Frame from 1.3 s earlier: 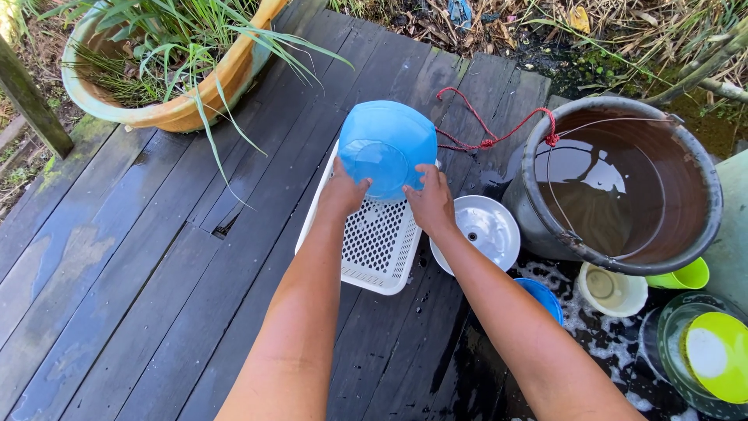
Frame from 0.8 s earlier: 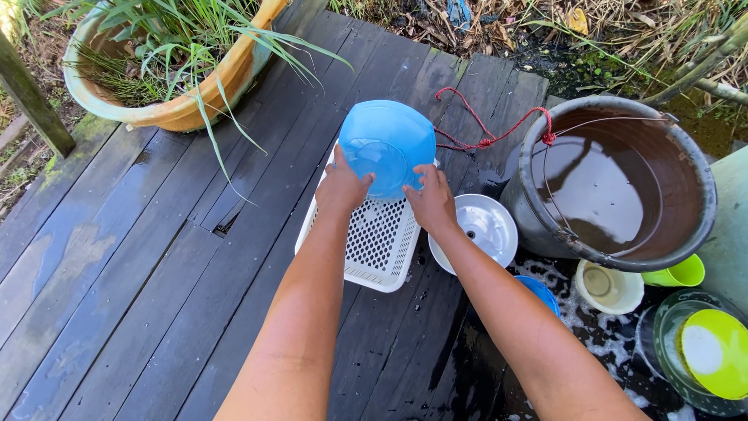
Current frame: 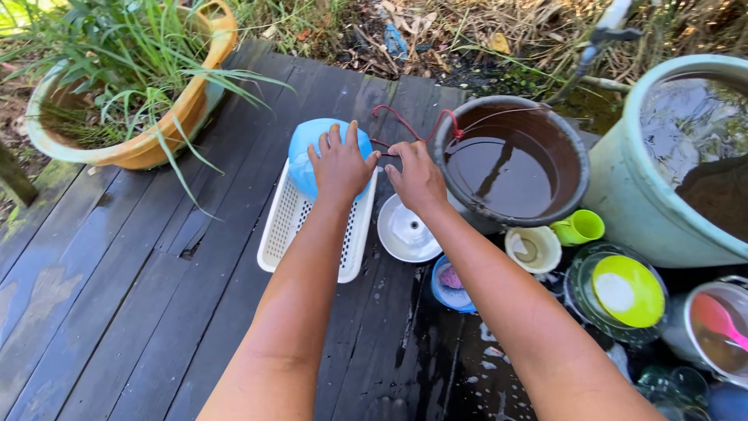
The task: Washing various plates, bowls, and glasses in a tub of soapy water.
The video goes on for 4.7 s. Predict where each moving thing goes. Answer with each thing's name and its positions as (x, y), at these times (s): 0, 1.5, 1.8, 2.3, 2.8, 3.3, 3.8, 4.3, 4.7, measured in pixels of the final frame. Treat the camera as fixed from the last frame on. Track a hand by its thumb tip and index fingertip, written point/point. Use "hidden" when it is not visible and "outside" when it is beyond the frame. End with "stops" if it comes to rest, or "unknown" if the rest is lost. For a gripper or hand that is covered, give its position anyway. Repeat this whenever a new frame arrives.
lime green plastic bowl: (628, 291) (628, 291) (628, 291) (628, 291) (604, 289) (589, 296) (614, 302) (619, 298) (620, 288)
left hand: (378, 156)/(350, 122) (633, 247)/(643, 220) (631, 263)/(633, 239) (621, 281)/(618, 253) (579, 266)/(579, 258) (548, 275)/(545, 276) (582, 280)/(576, 292) (627, 272)/(581, 280) (595, 276)/(579, 271)
right hand: (388, 170)/(394, 151) (645, 261)/(662, 241) (643, 277)/(656, 255) (636, 288)/(644, 264) (626, 303)/(629, 277) (623, 293)/(614, 291) (650, 271)/(647, 312) (653, 277)/(646, 307) (647, 275)/(644, 297)

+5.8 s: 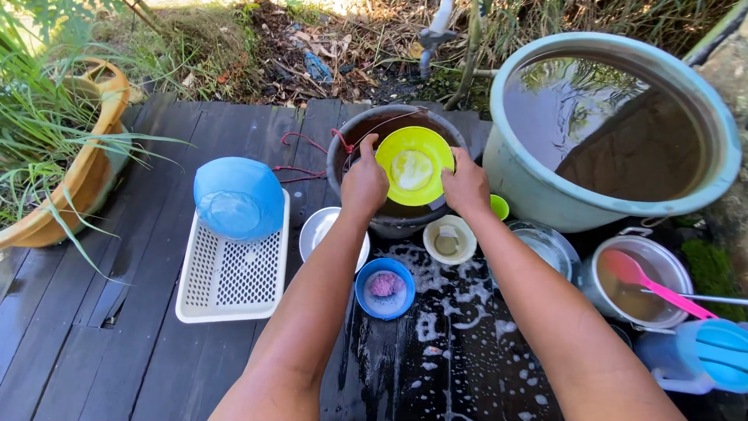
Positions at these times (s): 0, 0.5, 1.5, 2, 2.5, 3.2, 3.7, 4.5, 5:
lime green plastic bowl: (414, 166) (403, 174) (406, 190) (402, 178) (402, 183) (405, 175) (409, 179) (407, 173) (403, 187)
left hand: (376, 167)/(372, 137) (376, 168)/(378, 154) (382, 168)/(381, 170) (392, 159)/(393, 155) (382, 168)/(386, 170) (381, 172)/(385, 166) (387, 168)/(387, 168) (391, 161)/(393, 154) (382, 178)/(386, 175)
right hand: (445, 169)/(451, 148) (433, 163)/(433, 150) (426, 165)/(426, 159) (421, 163)/(416, 152) (413, 157)/(402, 153) (423, 164)/(416, 153) (429, 170)/(431, 156) (430, 163)/(429, 150) (424, 174)/(421, 165)

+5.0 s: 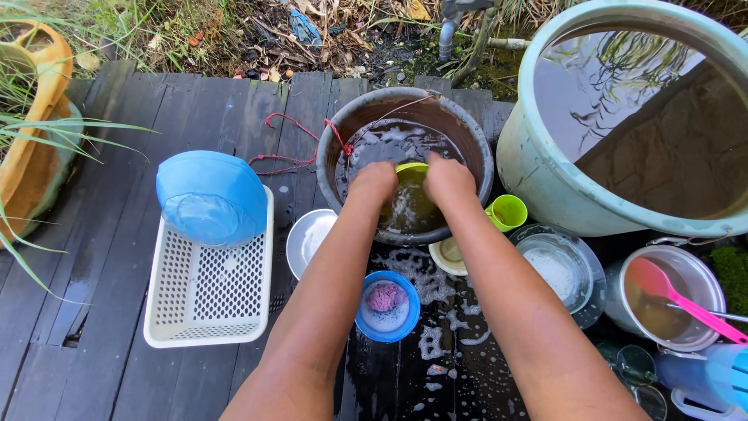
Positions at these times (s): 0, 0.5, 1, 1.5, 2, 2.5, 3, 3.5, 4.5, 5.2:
lime green plastic bowl: (410, 191) (406, 190) (406, 189) (414, 189) (416, 189) (407, 186) (413, 184) (414, 183) (410, 183) (419, 168)
left hand: (386, 179)/(389, 175) (388, 191)/(388, 186) (392, 192)/(393, 188) (400, 175)/(397, 171) (393, 184)/(398, 170) (393, 180)/(397, 176) (391, 177)/(397, 168) (394, 176)/(402, 161) (394, 181)/(403, 161) (407, 163)/(410, 141)
right hand: (435, 176)/(432, 164) (417, 182)/(407, 180) (419, 177)/(412, 175) (439, 176)/(431, 163) (443, 175)/(440, 169) (412, 171)/(408, 164) (437, 163)/(431, 161) (437, 171)/(434, 165) (425, 168)/(423, 167) (442, 142)/(440, 132)

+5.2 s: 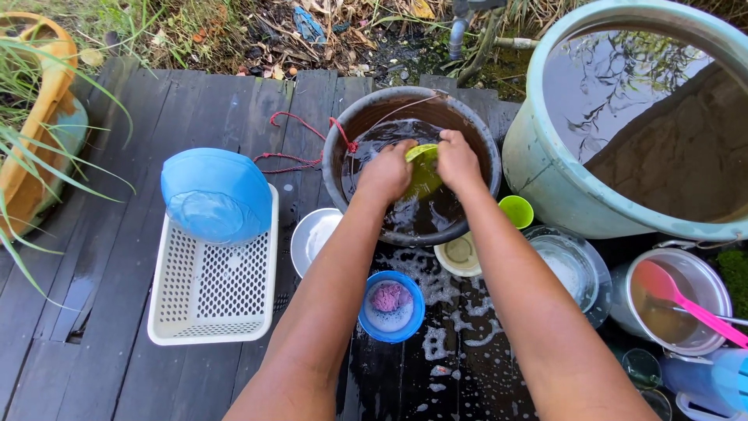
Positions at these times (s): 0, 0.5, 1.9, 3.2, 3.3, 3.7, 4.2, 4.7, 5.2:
lime green plastic bowl: (422, 168) (429, 171) (417, 184) (420, 181) (421, 185) (422, 186) (417, 186) (420, 187) (420, 174)
left hand: (410, 163)/(413, 141) (429, 207)/(411, 143) (420, 136)/(402, 155) (430, 150)/(402, 150) (429, 144)/(405, 158) (420, 141)/(407, 155) (415, 136)/(409, 150) (427, 143)/(414, 152) (431, 151)/(406, 147)
right hand: (445, 143)/(443, 133) (441, 159)/(451, 130) (427, 137)/(428, 148) (436, 131)/(437, 144) (432, 137)/(434, 148) (437, 130)/(439, 149) (422, 135)/(428, 150) (430, 135)/(429, 146) (446, 123)/(446, 141)

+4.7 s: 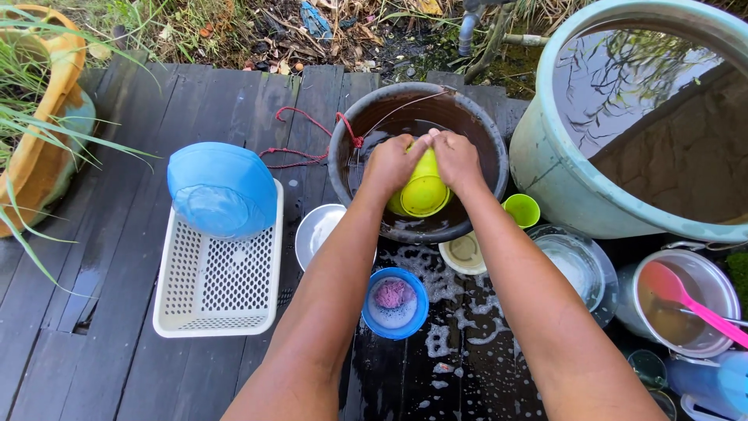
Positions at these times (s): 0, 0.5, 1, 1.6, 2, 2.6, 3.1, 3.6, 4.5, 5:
lime green plastic bowl: (422, 182) (422, 169) (423, 181) (423, 181) (420, 173) (420, 174) (425, 161) (411, 188) (409, 197) (421, 175)
left hand: (429, 138)/(416, 147) (433, 146)/(408, 142) (412, 131)/(414, 138) (418, 132)/(413, 144) (414, 127)/(406, 144) (415, 130)/(401, 148) (416, 129)/(399, 135) (405, 147)/(393, 157) (395, 177)/(391, 169) (393, 206)/(389, 195)
right hand: (432, 131)/(430, 141) (448, 119)/(448, 137) (436, 127)/(439, 142) (434, 127)/(435, 141) (435, 125)/(439, 140) (443, 126)/(440, 140) (460, 116)/(453, 137) (403, 180)/(415, 165) (406, 194)/(412, 184) (431, 198)/(414, 185)

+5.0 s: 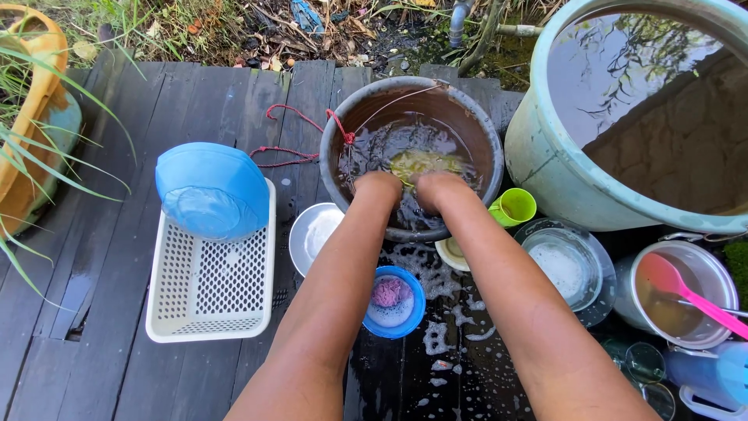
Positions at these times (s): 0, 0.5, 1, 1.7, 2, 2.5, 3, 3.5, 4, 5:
lime green plastic bowl: (418, 171) (406, 191) (433, 183) (401, 158) (408, 164) (412, 184) (418, 161) (422, 130) (412, 200) (421, 148)
left hand: (390, 202)/(386, 191) (392, 188)/(394, 171) (437, 189)/(422, 178) (376, 130)/(380, 124) (394, 146)/(379, 134) (405, 171)/(374, 144) (405, 126)/(398, 125) (404, 133)/(397, 112) (387, 195)/(376, 166) (380, 138)/(394, 113)
right hand: (428, 193)/(411, 180) (413, 199)/(408, 196) (443, 125)/(437, 132) (394, 173)/(407, 119) (422, 167)/(411, 139) (425, 163)/(426, 160) (426, 154)/(429, 142) (445, 128)/(446, 107) (437, 189)/(436, 160) (461, 145)/(465, 126)

